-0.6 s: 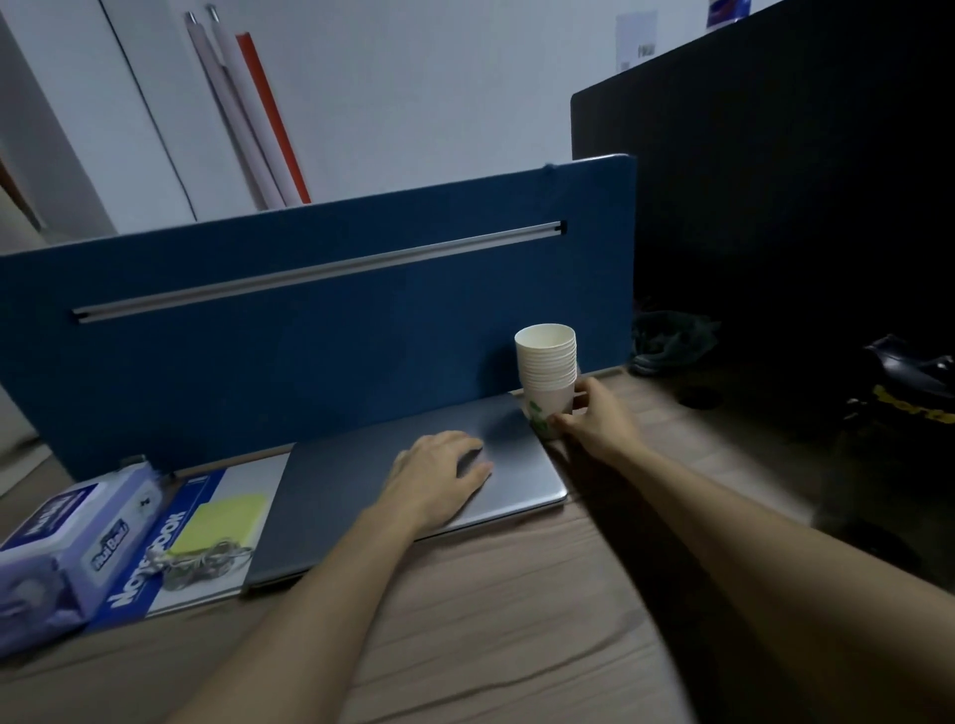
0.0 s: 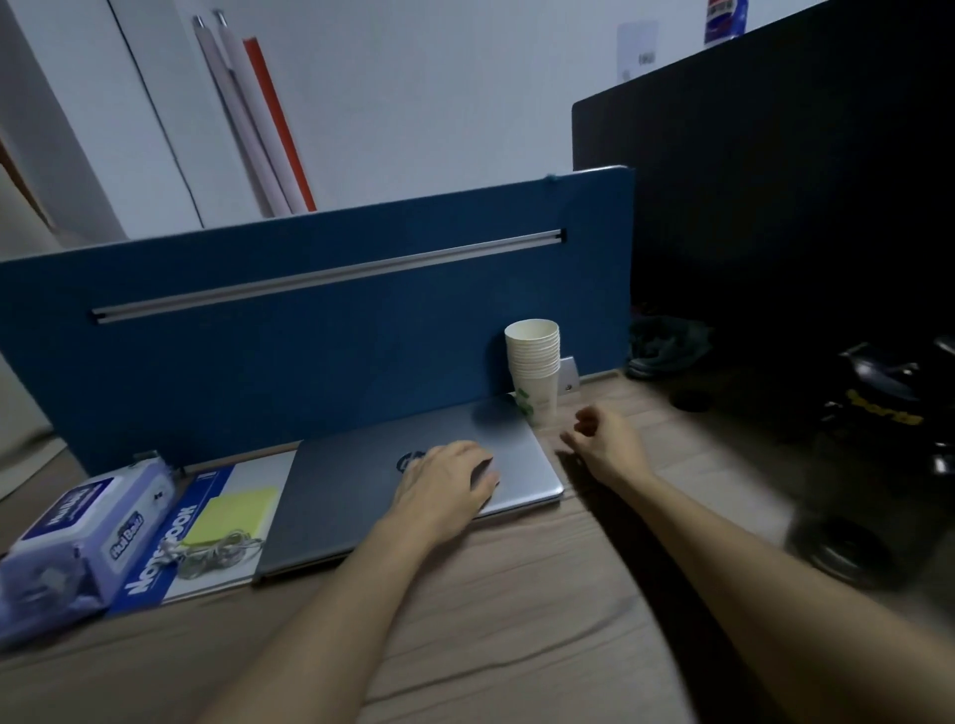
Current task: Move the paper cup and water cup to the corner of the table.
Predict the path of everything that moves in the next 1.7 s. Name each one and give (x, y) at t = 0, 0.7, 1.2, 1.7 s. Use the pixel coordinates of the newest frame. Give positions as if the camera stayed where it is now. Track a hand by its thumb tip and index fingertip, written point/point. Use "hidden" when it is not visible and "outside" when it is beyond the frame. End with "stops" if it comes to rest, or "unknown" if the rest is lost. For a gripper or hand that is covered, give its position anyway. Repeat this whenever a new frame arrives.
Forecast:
dark translucent sports water bottle: (877, 463) (877, 463) (861, 457) (688, 409)
left hand: (494, 468)/(490, 456) (660, 547)/(643, 502) (737, 569)/(712, 502) (675, 512)/(659, 441)
right hand: (561, 433)/(577, 421) (759, 565)/(763, 552) (841, 562)/(889, 495) (697, 494)/(719, 437)

